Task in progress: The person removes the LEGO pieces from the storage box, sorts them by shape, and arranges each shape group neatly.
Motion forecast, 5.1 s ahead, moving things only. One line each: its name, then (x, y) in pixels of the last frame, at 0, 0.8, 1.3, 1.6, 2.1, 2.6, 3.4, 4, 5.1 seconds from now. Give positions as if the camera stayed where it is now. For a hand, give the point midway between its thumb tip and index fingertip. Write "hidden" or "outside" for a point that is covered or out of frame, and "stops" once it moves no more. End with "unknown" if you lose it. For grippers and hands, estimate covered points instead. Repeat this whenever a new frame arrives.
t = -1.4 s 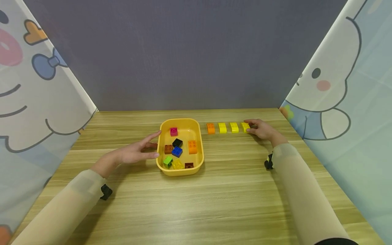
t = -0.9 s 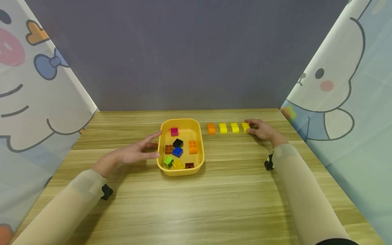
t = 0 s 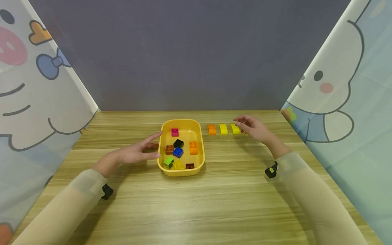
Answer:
orange rectangular LEGO brick: (194, 148) (194, 148) (194, 148) (189, 150) (187, 149) (187, 135) (206, 131) (227, 128) (260, 124)
right hand: (236, 122) (187, 136) (190, 146) (186, 149) (186, 151) (184, 136) (203, 132) (228, 129) (263, 123)

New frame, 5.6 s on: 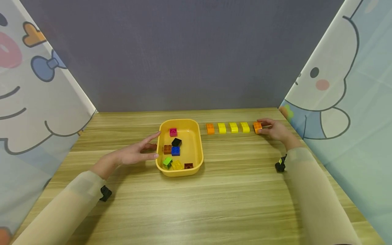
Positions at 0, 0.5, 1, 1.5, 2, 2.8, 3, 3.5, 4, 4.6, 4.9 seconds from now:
yellow rectangular LEGO brick: (177, 165) (177, 165) (177, 165) (177, 165) (177, 165) (177, 165) (177, 165) (177, 164) (175, 158) stops
right hand: (260, 126) (259, 126) (259, 125) (259, 125) (262, 121) (198, 136) (183, 146) (174, 169) (173, 160) (175, 166) (172, 161)

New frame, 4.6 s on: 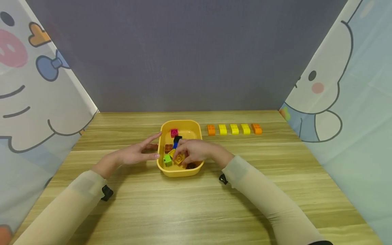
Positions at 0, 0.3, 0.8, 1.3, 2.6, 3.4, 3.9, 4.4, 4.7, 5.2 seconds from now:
yellow rectangular LEGO brick: (178, 157) (177, 156) (178, 156) (178, 157) (176, 151) (175, 148) (177, 140) (209, 132) (231, 131) (258, 126)
right hand: (175, 166) (173, 161) (173, 161) (173, 163) (171, 152) (171, 151) (175, 142) (210, 131) (233, 131) (263, 124)

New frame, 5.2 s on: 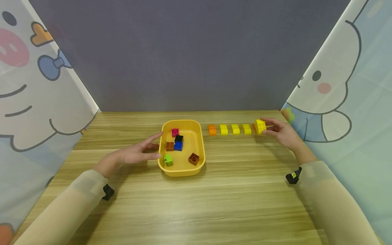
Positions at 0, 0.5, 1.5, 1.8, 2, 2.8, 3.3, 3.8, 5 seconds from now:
yellow rectangular LEGO brick: (260, 127) (269, 129) stops
right hand: (265, 124) (274, 127) (274, 128) (274, 127) (273, 127) (274, 126) (276, 124) (279, 122) (199, 133)

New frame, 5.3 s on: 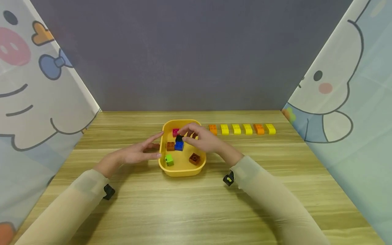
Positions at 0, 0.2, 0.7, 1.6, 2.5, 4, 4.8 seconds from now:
lime green square LEGO brick: (169, 160) (169, 160) (168, 160) (174, 156) (171, 149) (220, 140) (217, 143)
right hand: (179, 138) (169, 142) (165, 161) (169, 160) (168, 152) (219, 142) (216, 144)

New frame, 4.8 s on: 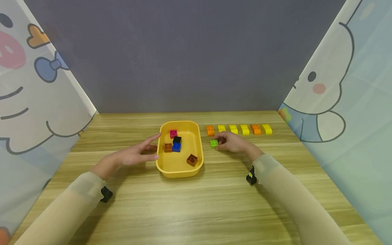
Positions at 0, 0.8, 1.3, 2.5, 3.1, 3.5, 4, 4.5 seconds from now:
right hand: (213, 145) (211, 146) (217, 146) (177, 137) (173, 142) (174, 147) (175, 150) (173, 147)

